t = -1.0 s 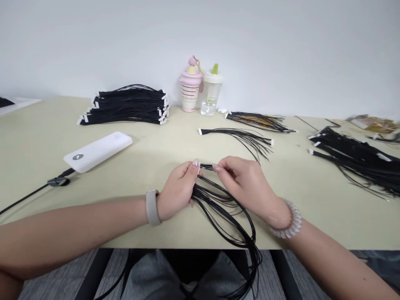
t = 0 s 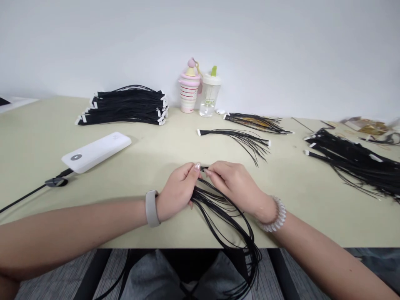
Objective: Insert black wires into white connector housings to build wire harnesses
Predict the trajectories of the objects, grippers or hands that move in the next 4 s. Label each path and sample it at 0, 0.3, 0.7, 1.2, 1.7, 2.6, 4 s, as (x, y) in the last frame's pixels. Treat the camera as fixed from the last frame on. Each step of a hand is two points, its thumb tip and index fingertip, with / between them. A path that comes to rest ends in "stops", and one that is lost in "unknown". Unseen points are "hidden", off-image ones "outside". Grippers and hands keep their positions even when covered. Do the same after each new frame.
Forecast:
left hand: (202, 164)/(201, 180) (198, 159)/(199, 174) (196, 158)/(198, 173) (197, 162)/(199, 177) (198, 163)/(199, 179) (198, 164)/(198, 175) (205, 166)/(199, 185)
right hand: (209, 173)/(212, 181) (219, 182)/(233, 173) (225, 204)/(251, 212) (207, 194)/(211, 207) (208, 196)/(216, 206) (255, 136)/(252, 137) (210, 179)/(219, 189)

